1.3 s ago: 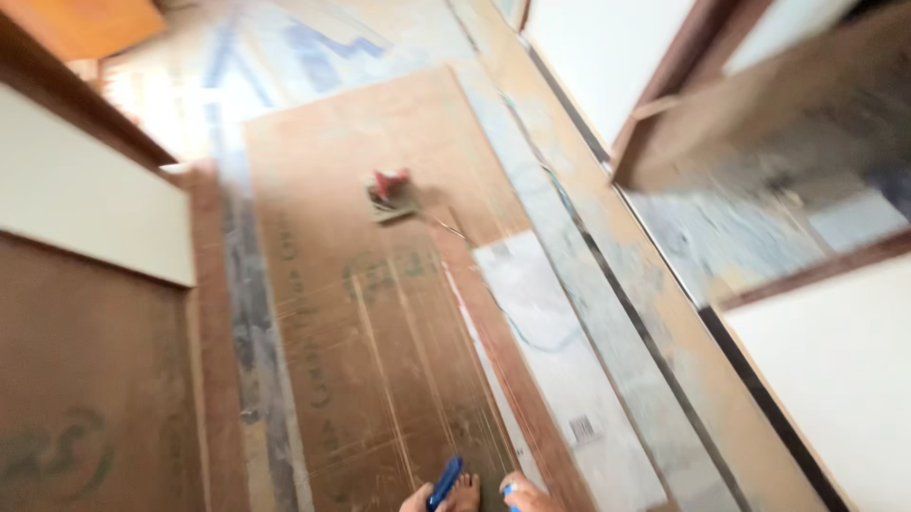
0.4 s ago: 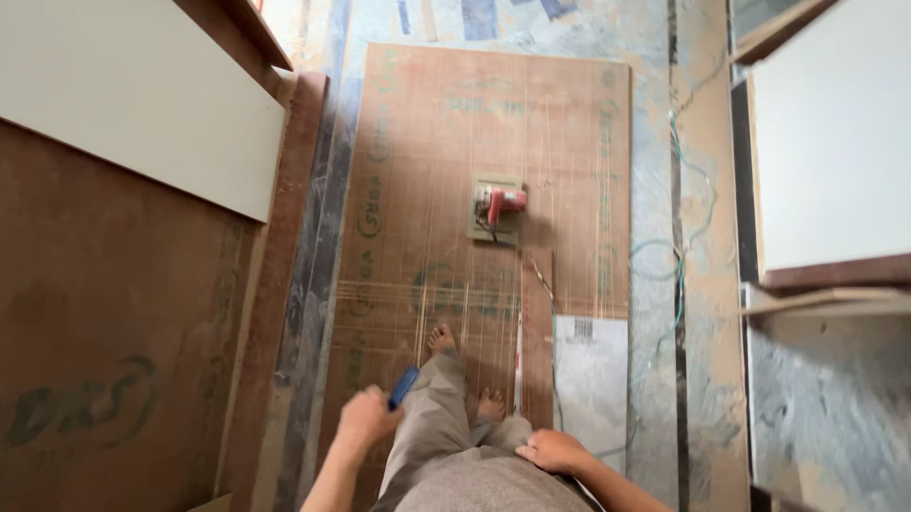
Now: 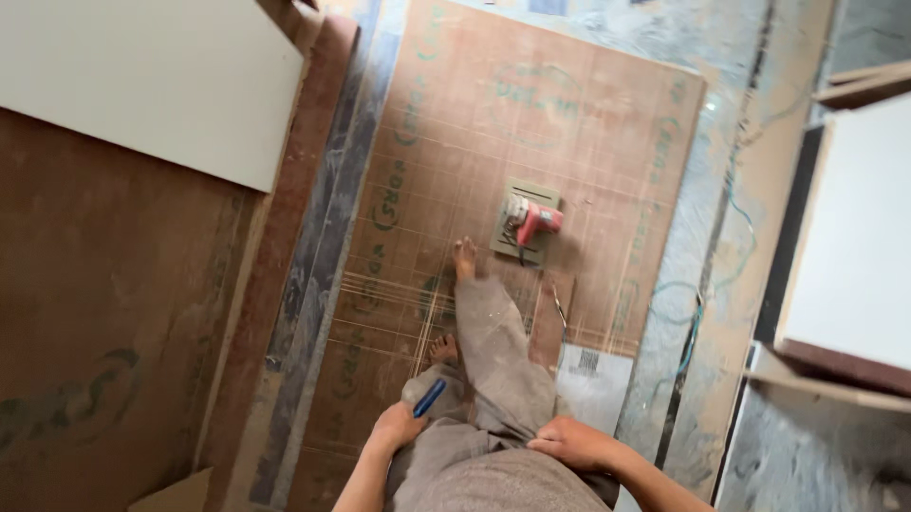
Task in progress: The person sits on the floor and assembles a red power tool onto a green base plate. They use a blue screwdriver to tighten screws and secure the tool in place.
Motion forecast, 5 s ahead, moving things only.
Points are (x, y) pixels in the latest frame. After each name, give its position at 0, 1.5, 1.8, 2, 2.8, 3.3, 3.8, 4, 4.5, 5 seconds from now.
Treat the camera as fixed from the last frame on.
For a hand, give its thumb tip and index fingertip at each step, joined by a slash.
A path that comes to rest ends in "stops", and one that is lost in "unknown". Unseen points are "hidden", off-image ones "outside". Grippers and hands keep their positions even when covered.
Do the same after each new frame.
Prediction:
blue-handled screwdriver: (424, 402) (376, 285) hidden hidden hidden hidden (377, 288) stops
red power saw with green base plate: (528, 218) (528, 218) (528, 218) (528, 218) (526, 228) (524, 232) stops
left hand: (431, 414)/(415, 412) (378, 273)/(361, 272) unknown
right hand: (530, 447)/(549, 458) (517, 315)/(530, 318) (518, 287)/(536, 280) (514, 264)/(543, 250) (511, 241)/(535, 232) (511, 248)/(533, 234) (517, 253)/(534, 241) (522, 252)/(540, 240) (528, 251)/(543, 244) (562, 257)/(567, 255)

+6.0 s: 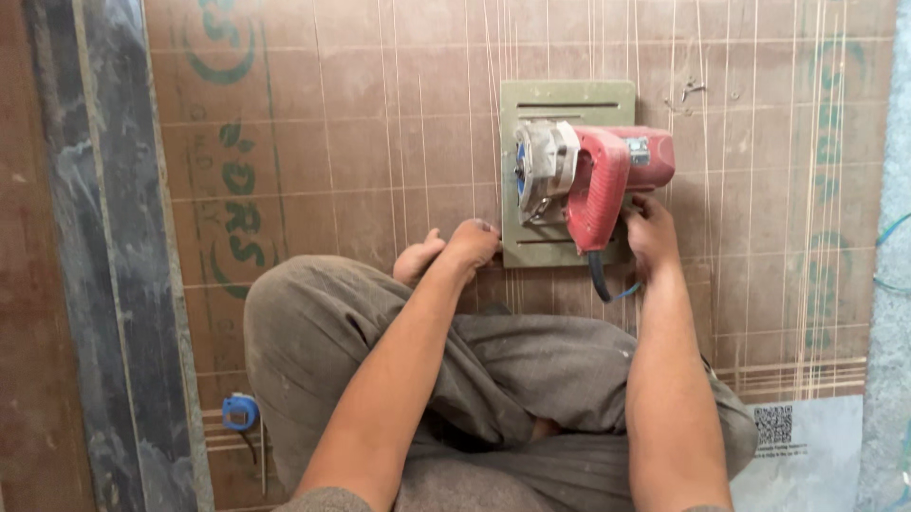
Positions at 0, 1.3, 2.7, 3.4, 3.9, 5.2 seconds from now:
left hand: (505, 235)/(507, 236) (469, 195)/(494, 210) (470, 200)/(492, 212) (444, 66)/(494, 105) (448, 65)/(506, 104) (460, 47)/(504, 100)
right hand: (620, 202)/(620, 188) (622, 183)/(619, 179) (623, 188)/(622, 189) (659, 161)/(636, 154) (668, 165)/(640, 152) (692, 162)/(642, 146)

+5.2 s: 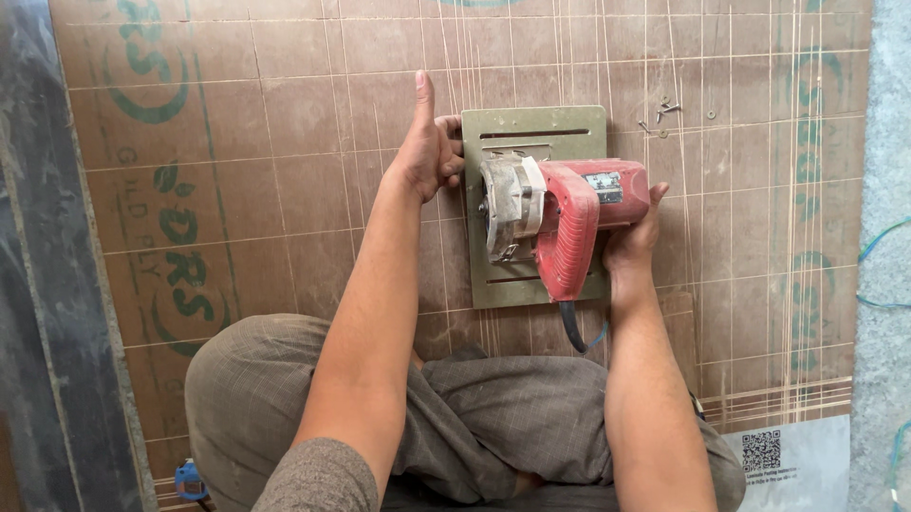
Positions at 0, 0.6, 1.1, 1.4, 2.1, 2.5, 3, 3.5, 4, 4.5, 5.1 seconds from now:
red power saw with green base plate: (557, 205) (554, 201) (548, 185) (549, 180) (550, 188) (549, 188) (549, 187) (548, 187) (547, 185) (551, 199) (550, 200)
left hand: (417, 79)/(473, 125) (414, 74)/(476, 123) (412, 188)/(454, 230) (426, 198)/(469, 234) (430, 201)/(477, 239) (433, 200)/(478, 239) (431, 202)/(477, 240) (438, 202)/(475, 241) (418, 169)/(445, 206) (421, 57)/(482, 108) (460, 83)/(476, 104)
right hand: (671, 190)/(619, 170) (674, 185)/(615, 163) (687, 170)/(614, 166) (674, 185)/(597, 174) (661, 196)/(593, 186) (659, 199)/(594, 187) (655, 197)/(594, 186) (654, 197)/(594, 185) (655, 197)/(596, 185) (658, 200)/(601, 195) (658, 207)/(606, 200)

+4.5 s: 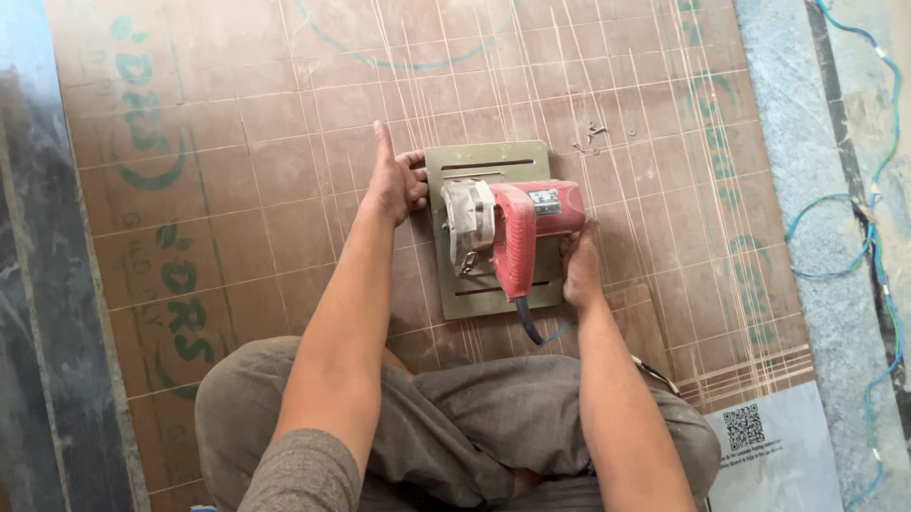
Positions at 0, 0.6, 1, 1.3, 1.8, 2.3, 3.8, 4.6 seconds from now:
left hand: (381, 116)/(439, 151) (416, 133)/(433, 149) (411, 117)/(436, 152) (409, 118)/(438, 153) (382, 178)/(428, 215) (398, 232)/(448, 271) (434, 255)/(444, 271) (434, 257)/(442, 274)

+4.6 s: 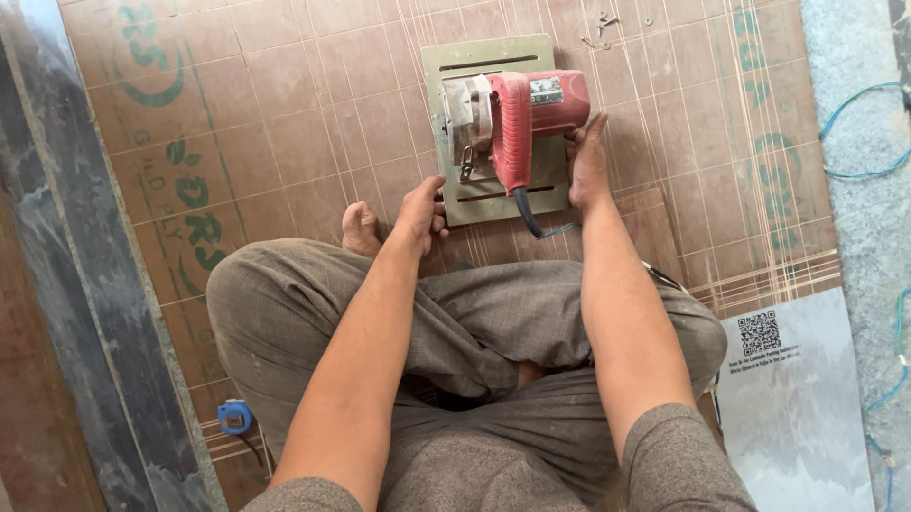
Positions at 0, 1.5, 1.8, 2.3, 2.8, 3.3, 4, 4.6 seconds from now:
blue-handled screwdriver: (240, 426) (240, 426) (240, 426) (234, 425) (669, 338) outside outside (419, 20)
left hand: (442, 173)/(450, 192) (206, 448)/(199, 449) (291, 439)/(272, 447) (275, 444)/(277, 447) (516, 340)/(513, 330) (319, 80)/(364, 98) (367, 111)/(390, 95) (409, 120)/(422, 96)

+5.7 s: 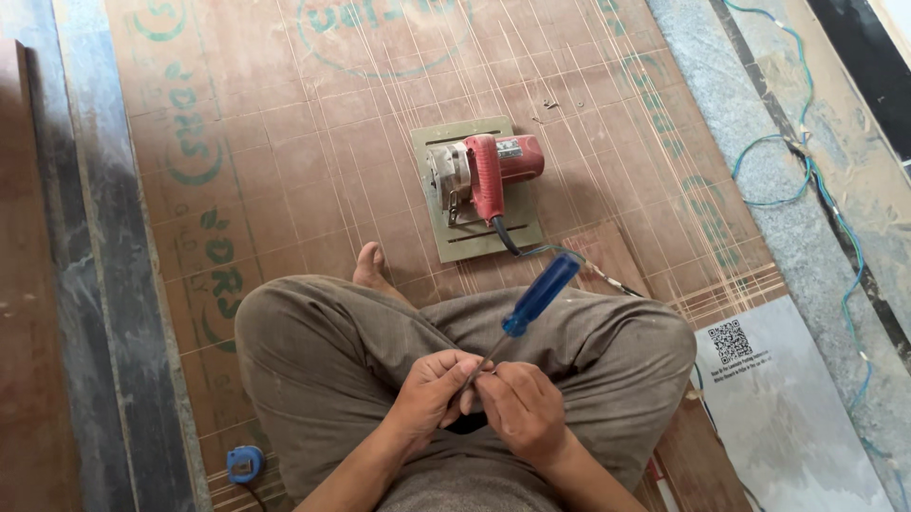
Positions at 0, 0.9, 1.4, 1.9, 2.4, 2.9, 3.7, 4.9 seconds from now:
blue-handled screwdriver: (518, 323) (546, 357) (538, 344) (476, 298) (491, 310) (483, 309) (486, 316) (658, 375)
small metal screw: (485, 366) hidden hidden (491, 390) (481, 395) (481, 396) (478, 402) (479, 317)
left hand: (469, 358)/(486, 368) (480, 379)/(483, 387) (472, 375)/(472, 374) (465, 378)/(474, 385) (472, 385)/(482, 393) (473, 387)/(481, 392) (470, 394)/(478, 398) (466, 309)/(480, 315)
right hand: (482, 376)/(483, 372) (511, 380)/(506, 368) (533, 372)/(534, 365) (490, 395)/(497, 384) (483, 410)/(490, 402) (483, 409)/(489, 399) (483, 403)/(492, 374) (840, 489)/(750, 407)

